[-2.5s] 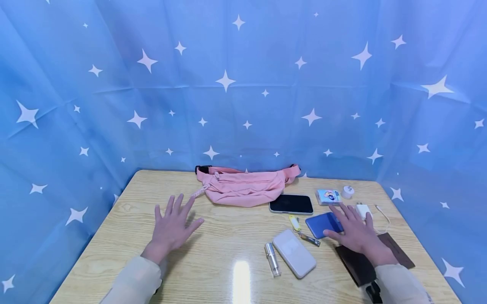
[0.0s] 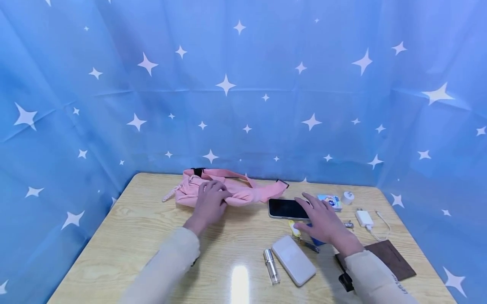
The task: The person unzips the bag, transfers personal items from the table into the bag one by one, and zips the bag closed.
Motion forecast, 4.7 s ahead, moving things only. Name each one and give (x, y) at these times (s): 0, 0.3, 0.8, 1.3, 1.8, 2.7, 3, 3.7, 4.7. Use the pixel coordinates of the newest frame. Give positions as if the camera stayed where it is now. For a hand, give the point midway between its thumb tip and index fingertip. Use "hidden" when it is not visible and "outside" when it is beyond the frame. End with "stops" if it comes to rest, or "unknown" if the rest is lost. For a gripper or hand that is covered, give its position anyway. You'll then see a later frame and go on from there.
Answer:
pink waist bag: (216, 192) (198, 208) (182, 216) (181, 217) (199, 248) (205, 247) (204, 246) (207, 247) (220, 246)
left hand: (235, 199) (208, 218) (185, 205) (198, 209) (219, 240) (232, 200) (230, 196) (227, 202) (235, 194)
right hand: (302, 212) (300, 212) (295, 214) (291, 215) (287, 217) (283, 221) (279, 221) (263, 222) (243, 201)

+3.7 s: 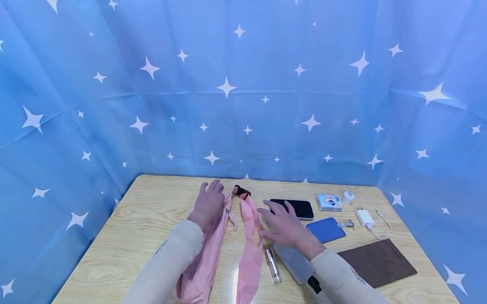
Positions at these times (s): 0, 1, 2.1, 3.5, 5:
pink waist bag: (208, 247) (222, 246) (218, 245) (219, 230) (227, 237)
left hand: (229, 202) (236, 194) (231, 193) (211, 183) (227, 182)
right hand: (265, 222) (244, 201) (246, 211) (250, 232) (245, 212)

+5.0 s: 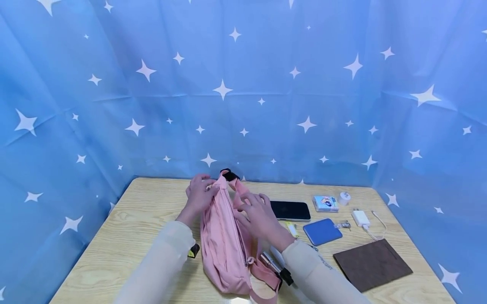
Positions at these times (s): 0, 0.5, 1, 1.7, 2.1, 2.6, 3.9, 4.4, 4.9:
left hand: (223, 184) (233, 186) (234, 213) (234, 223) (226, 212) (235, 221) (210, 207) stops
right hand: (242, 213) (244, 219) (242, 218) (242, 218) (246, 216) (244, 212) (255, 212) (256, 205) (293, 205)

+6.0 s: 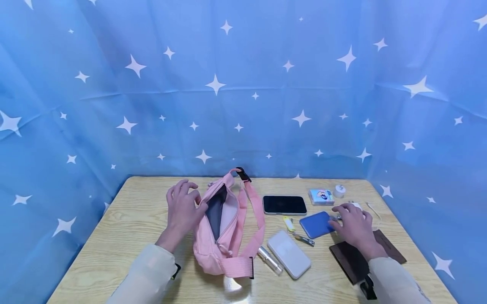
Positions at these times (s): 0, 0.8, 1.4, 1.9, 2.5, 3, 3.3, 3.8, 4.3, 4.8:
pink waist bag: (218, 226) (219, 227) (219, 228) (219, 227) (219, 227) (219, 229) (219, 229) (223, 229) (230, 224) (227, 226)
blue card holder with clip: (317, 225) (316, 223) (313, 223) (313, 225) (313, 223) (302, 215) (296, 206) (279, 197) (251, 186) (231, 184)
left hand: (206, 204) (206, 205) (206, 205) (206, 205) (208, 206) (209, 206) (210, 206) (221, 204) (227, 199) (224, 200)
right hand: (338, 217) (342, 221) (330, 217) (324, 224) (327, 221) (318, 213) (312, 208) (295, 196) (269, 186) (247, 186)

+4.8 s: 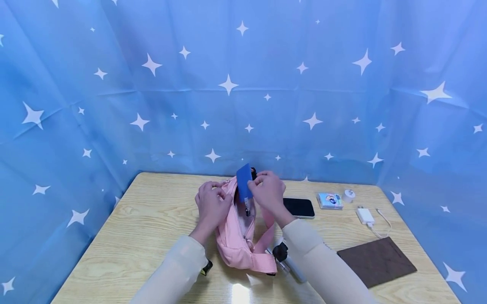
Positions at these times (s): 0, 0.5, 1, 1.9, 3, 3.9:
blue card holder with clip: (244, 182) (240, 191) (238, 201) (236, 209) hidden hidden
left hand: (233, 199) (231, 200) (229, 200) (230, 201) (221, 204) (222, 204)
right hand: (256, 186) (250, 198) (248, 208) (243, 199) (291, 199) (311, 220)

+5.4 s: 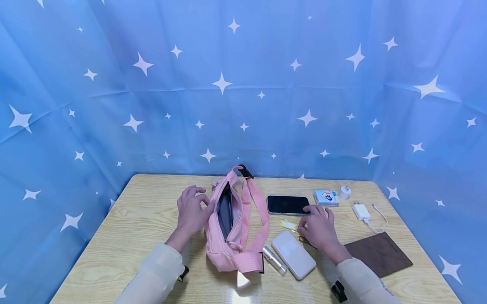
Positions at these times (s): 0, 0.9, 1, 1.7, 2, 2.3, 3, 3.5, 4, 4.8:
key with yellow tag: (290, 225) (290, 215) (289, 214) (269, 201) (251, 197) (240, 199) (227, 214) (228, 216) stops
right hand: (306, 230) (301, 213) (301, 212) (280, 198) (264, 192) (252, 193) (235, 208) (236, 215) (248, 202) (300, 215)

